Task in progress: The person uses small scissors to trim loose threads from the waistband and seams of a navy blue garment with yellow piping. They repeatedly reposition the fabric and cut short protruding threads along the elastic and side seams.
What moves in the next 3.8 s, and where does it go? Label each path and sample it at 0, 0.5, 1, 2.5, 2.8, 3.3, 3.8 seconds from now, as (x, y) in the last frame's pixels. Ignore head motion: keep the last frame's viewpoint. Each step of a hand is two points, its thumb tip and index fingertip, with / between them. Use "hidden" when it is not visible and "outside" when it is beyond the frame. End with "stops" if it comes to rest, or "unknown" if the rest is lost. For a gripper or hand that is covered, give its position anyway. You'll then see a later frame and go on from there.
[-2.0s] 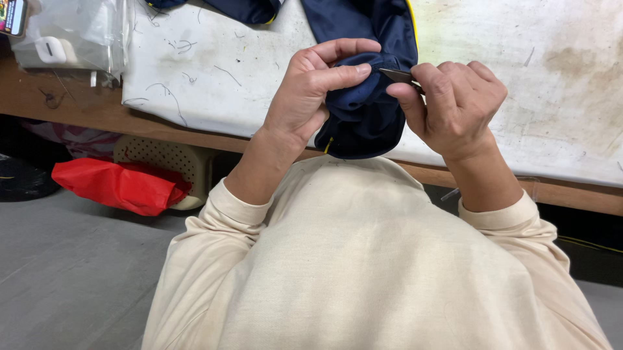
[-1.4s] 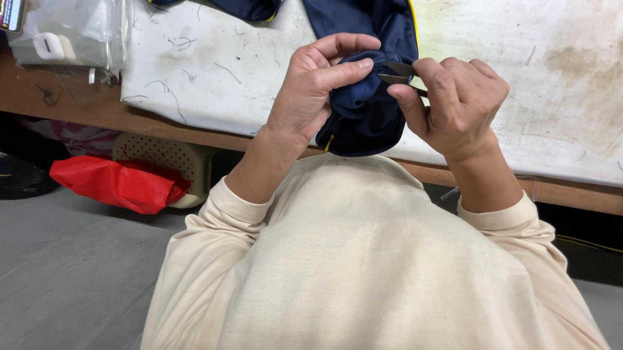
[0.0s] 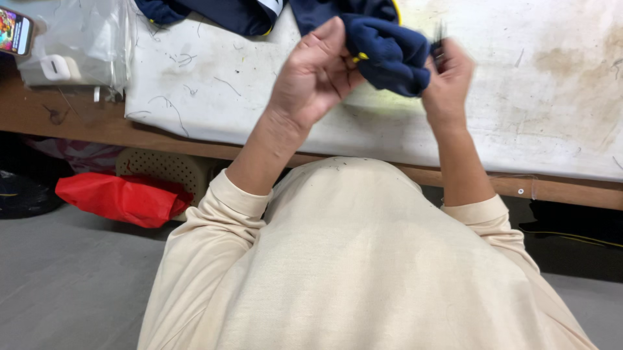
small thread scissors: (438, 51) (415, 74) (417, 54) (549, 28) (414, 68) (428, 62) (441, 57)
navy jersey with yellow piping and white number: (360, 39) (343, 23) (353, 21) (350, 16) (343, 5) stops
left hand: (334, 26)/(357, 33) (382, 57)/(394, 37) (367, 45)/(375, 36) (375, 58)/(382, 28) (376, 49)/(380, 19) (380, 51)/(384, 21) (370, 46)/(376, 10)
right hand: (413, 45)/(425, 55) (388, 59)/(405, 55) (424, 55)/(420, 60) (497, 37)/(471, 59) (408, 63)/(415, 80) (439, 56)/(428, 74) (416, 47)/(431, 42)

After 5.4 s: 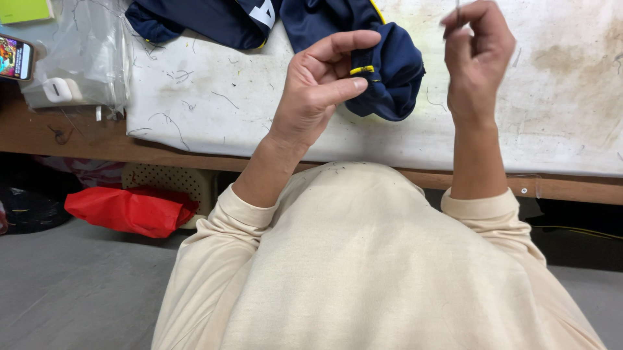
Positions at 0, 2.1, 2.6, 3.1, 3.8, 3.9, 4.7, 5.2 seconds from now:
small thread scissors: (460, 21) outside hidden hidden hidden hidden (455, 40) (481, 52)
navy jersey with yellow piping and white number: (336, 23) (174, 39) stops
navy shorts with elastic waistband and yellow piping: hidden outside outside outside (345, 112) (338, 105) (397, 128) (393, 120)
right hand: (453, 25)/(446, 29) outside unknown

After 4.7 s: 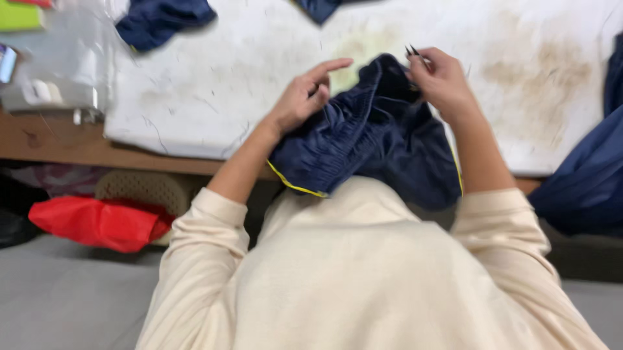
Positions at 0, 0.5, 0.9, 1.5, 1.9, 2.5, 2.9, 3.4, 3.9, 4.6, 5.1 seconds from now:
small thread scissors: (417, 58) (440, 70) (471, 43) (405, 67) (380, 68) (551, 102) (358, 94) (472, 98) (375, 92) (400, 76) (407, 75)
navy shorts with elastic waistband and yellow piping: (370, 136) (367, 130) (366, 115) (363, 120) (363, 121) (375, 115) (358, 132) (368, 116) (358, 126) (360, 126) (363, 124)
left hand: (333, 88)/(344, 64) (313, 168)/(320, 154) (260, 93)/(267, 82) (344, 76)/(329, 44) (345, 77)/(348, 70) (339, 92)/(340, 62) (350, 99)/(341, 59) (342, 85)/(338, 59) (339, 81)/(342, 71) (347, 92)/(329, 49) (345, 97)/(327, 54)
right hand: (412, 52)/(410, 46) (410, 80)/(415, 74) (461, 62)/(469, 59) (381, 59)/(382, 62) (354, 47)/(363, 55) (462, 91)/(458, 104) (358, 72)/(359, 80) (411, 102)/(401, 104) (359, 94)/(382, 96) (363, 92)/(380, 76) (368, 83)/(379, 76)

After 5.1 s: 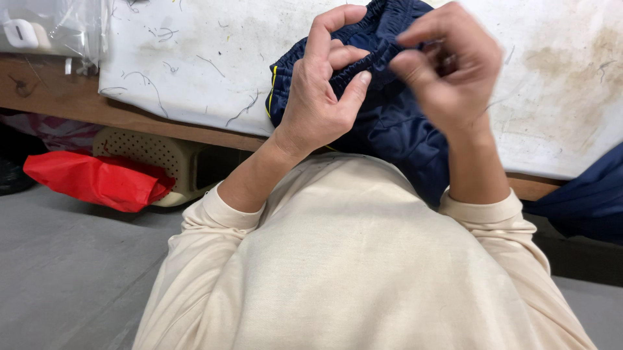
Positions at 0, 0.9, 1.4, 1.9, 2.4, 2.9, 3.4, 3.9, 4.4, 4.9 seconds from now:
small thread scissors: (443, 56) outside (431, 18) (429, 29) (428, 40) (371, 110) (382, 73) (429, 14) (383, 57) (380, 51)
navy shorts with elastic waistband and yellow piping: (385, 107) (372, 99) (381, 99) (387, 106) (390, 106) (365, 100) (366, 106) (369, 106) (365, 106) (364, 107)
left hand: (367, 74)/(354, 21) (368, 66)/(362, 58) (362, 75)/(380, 52) (376, 82)/(395, 48) (371, 88)/(375, 29) (338, 47)/(341, 34) (344, 63)/(355, 38) (357, 57)/(349, 18) (358, 58)/(354, 25) (360, 59)/(356, 33)
right hand: (397, 61)/(410, 53) (398, 17)/(405, 25) (412, 18)/(412, 23) (399, 57)/(422, 61) (398, 87)/(386, 43) (363, 82)/(372, 85) (362, 67)/(372, 50) (398, 22)/(404, 22) (372, 55)/(387, 60) (372, 48)/(388, 61)

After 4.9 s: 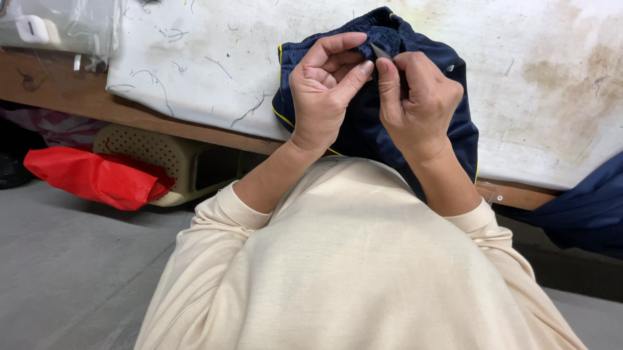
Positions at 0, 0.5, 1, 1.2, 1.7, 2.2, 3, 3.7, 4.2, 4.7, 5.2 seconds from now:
small thread scissors: (386, 58) (427, 44) (470, 12) (411, 53) (398, 30) (392, 61) (382, 59) (415, 33) (394, 59) (400, 64) (403, 63)
navy shorts with elastic waistband and yellow piping: (368, 112) (376, 109) (382, 110) (380, 109) (382, 112) (375, 109) (372, 110) (381, 113) stops
left hand: (366, 65)/(362, 40) (369, 67)/(361, 35) (361, 71)/(359, 40) (359, 75)/(358, 40) (370, 83)/(365, 75) (360, 60)/(372, 25) (363, 61)/(374, 19) (367, 77)/(375, 68) (367, 64)/(377, 41) (372, 69)/(388, 49) (375, 66)/(391, 35)
right hand: (378, 55)/(393, 68) (412, 48)/(409, 59) (437, 1)/(428, 16) (385, 48)/(400, 42) (375, 50)/(383, 59) (394, 54)/(402, 69) (371, 58)/(389, 71) (380, 36)/(389, 53) (386, 59)/(399, 75) (391, 63)/(409, 75) (390, 52)/(403, 68)

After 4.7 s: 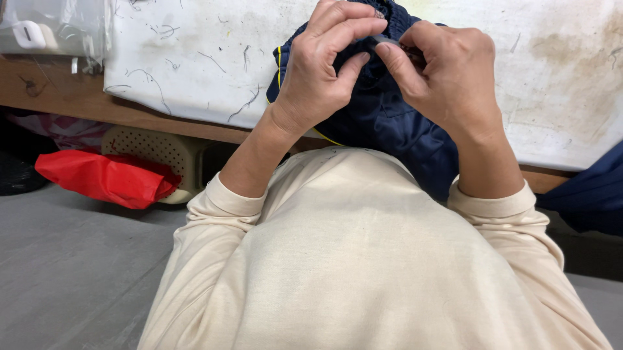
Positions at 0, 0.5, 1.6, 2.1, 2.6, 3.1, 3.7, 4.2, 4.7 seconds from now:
small thread scissors: (397, 47) (400, 46) (385, 37) (386, 22) (376, 37) (391, 5) (444, 0) (421, 1) (366, 43)
navy shorts with elastic waistband and yellow piping: (378, 105) (377, 102) (371, 98) (371, 96) (367, 98) (373, 94) (380, 95) (380, 96) (365, 98)
left hand: (368, 54)/(382, 32) (370, 50)/(385, 17) (356, 47)/(348, 7) (349, 36)/(340, 0) (356, 38)/(343, 4) (356, 38)/(342, 9) (351, 37)/(343, 4) (334, 33)/(335, 20) (333, 41)/(327, 30)
right hand: (388, 47)/(407, 58) (386, 35)/(400, 51) (377, 38)/(376, 33) (391, 23)/(395, 37) (372, 36)/(391, 58) (382, 20)/(391, 26) outside/(414, 18) (402, 1)/(396, 30) (365, 39)/(377, 59)

